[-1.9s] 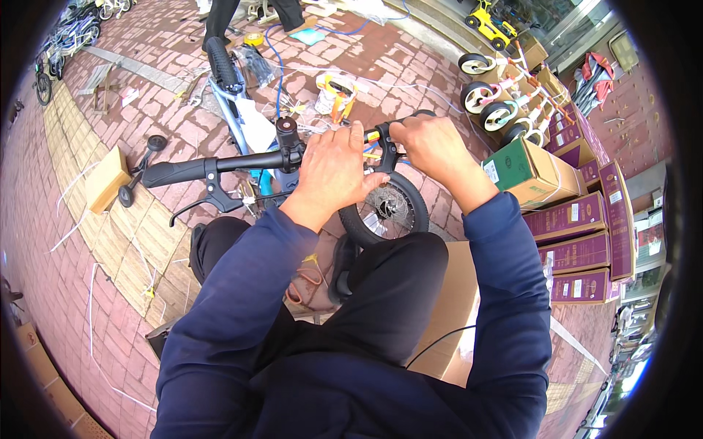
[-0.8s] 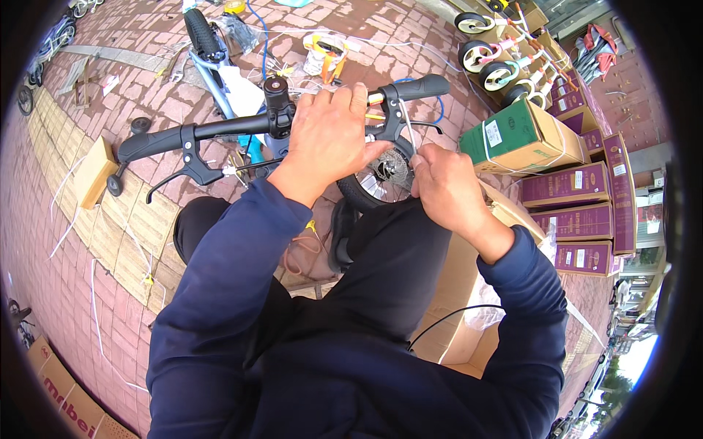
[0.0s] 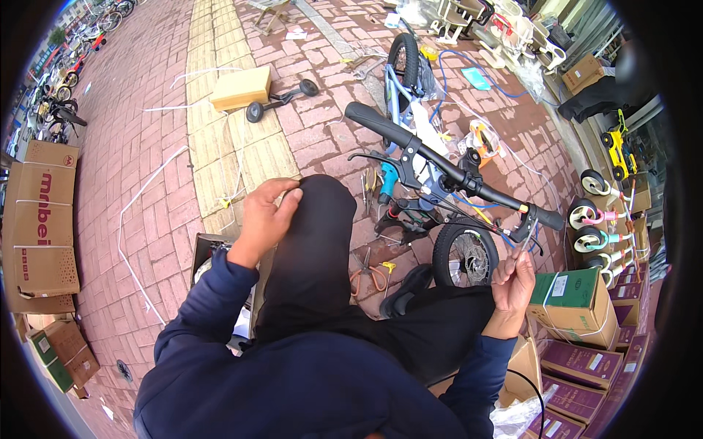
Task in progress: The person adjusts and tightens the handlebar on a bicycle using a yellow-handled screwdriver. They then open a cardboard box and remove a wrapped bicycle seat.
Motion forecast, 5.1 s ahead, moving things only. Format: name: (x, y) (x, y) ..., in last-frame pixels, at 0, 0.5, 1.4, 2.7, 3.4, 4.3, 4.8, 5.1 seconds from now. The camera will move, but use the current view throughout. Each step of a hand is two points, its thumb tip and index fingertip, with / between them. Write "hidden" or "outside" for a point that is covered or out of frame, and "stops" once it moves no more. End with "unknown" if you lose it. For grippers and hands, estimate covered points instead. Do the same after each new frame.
silver hex key: (526, 238) (547, 238) hidden hidden hidden (341, 268) (364, 240) (362, 218)
small plain cardboard box: (241, 88) (241, 88) (241, 88) (243, 88) (239, 93) (322, 217) (336, 229) (337, 235)
left hand: (298, 200)/(295, 193) (220, 224)/(222, 228) (261, 112)/(259, 116) (263, 102)/(262, 95) (259, 98)/(253, 100) (326, 171)/(316, 189) (345, 200)/(341, 207) (353, 207)/(345, 213)
right hand: (527, 252)/(515, 256) (532, 252)/(521, 252) (494, 162)/(494, 177) (509, 178)/(508, 193) (501, 167)/(502, 184) (361, 271)/(360, 262) (366, 235)/(362, 240) (363, 222)/(360, 224)

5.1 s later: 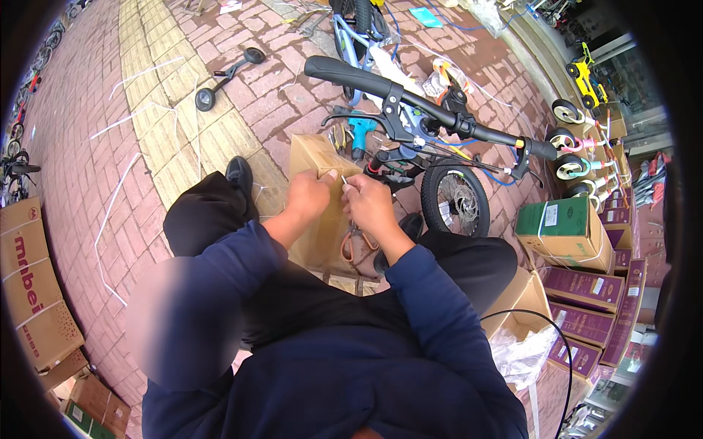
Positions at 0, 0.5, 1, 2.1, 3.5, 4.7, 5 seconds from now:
silver hex key: (345, 182) (330, 225) (350, 220) hidden hidden hidden hidden
small plain cardboard box: (321, 205) (314, 207) (304, 192) (336, 211) (322, 207) (319, 172) (336, 178)
left hand: (330, 172)/(323, 180) (322, 161)/(317, 173) (295, 136)/(288, 152) (327, 192)/(293, 155) (271, 180)/(266, 180) (253, 156)/(263, 166) (218, 157)/(220, 149)
right hand: (347, 187)/(343, 189) (328, 224)/(331, 228) (345, 245)/(353, 236) (350, 207)/(364, 195) (365, 218)/(372, 214) (345, 193)/(329, 178) (355, 153)/(334, 142)

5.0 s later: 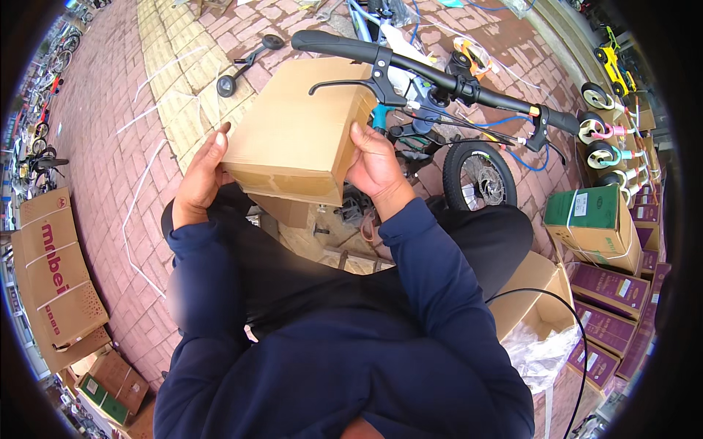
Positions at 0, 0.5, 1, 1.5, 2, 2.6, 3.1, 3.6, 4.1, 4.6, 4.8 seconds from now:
small plain cardboard box: (297, 134) (293, 129) (229, 91) (237, 107) (228, 117) stops
black bicycle seat with blue-green logo: (303, 158) (303, 158) (303, 158) (331, 111) (250, 73) (317, 174) (309, 194) (352, 174) (609, 55) (516, 178) (549, 172)
clear bubble wrap bag: (303, 156) (303, 156) (303, 156) (337, 127) (291, 129) (343, 164) (288, 136) (342, 236) stops
left hand: (221, 133)/(230, 127) (259, 173)/(229, 116) (175, 108)/(161, 86) (227, 105)/(209, 99) (308, 147)/(288, 151) (302, 132)/(299, 141) (213, 101)/(214, 114) (301, 133)/(318, 148) (382, 174)/(383, 180) (391, 218)/(400, 188) (398, 220)/(403, 190)
right hand: (356, 124)/(336, 115) (344, 102)/(333, 101) (352, 175)/(360, 182) (368, 195)/(371, 190) (342, 161)/(343, 160) (421, 146)/(405, 148) (383, 175)/(384, 145) (458, 154)/(438, 158) (419, 194)/(404, 196) (403, 247)/(410, 212) (407, 227)/(418, 201)

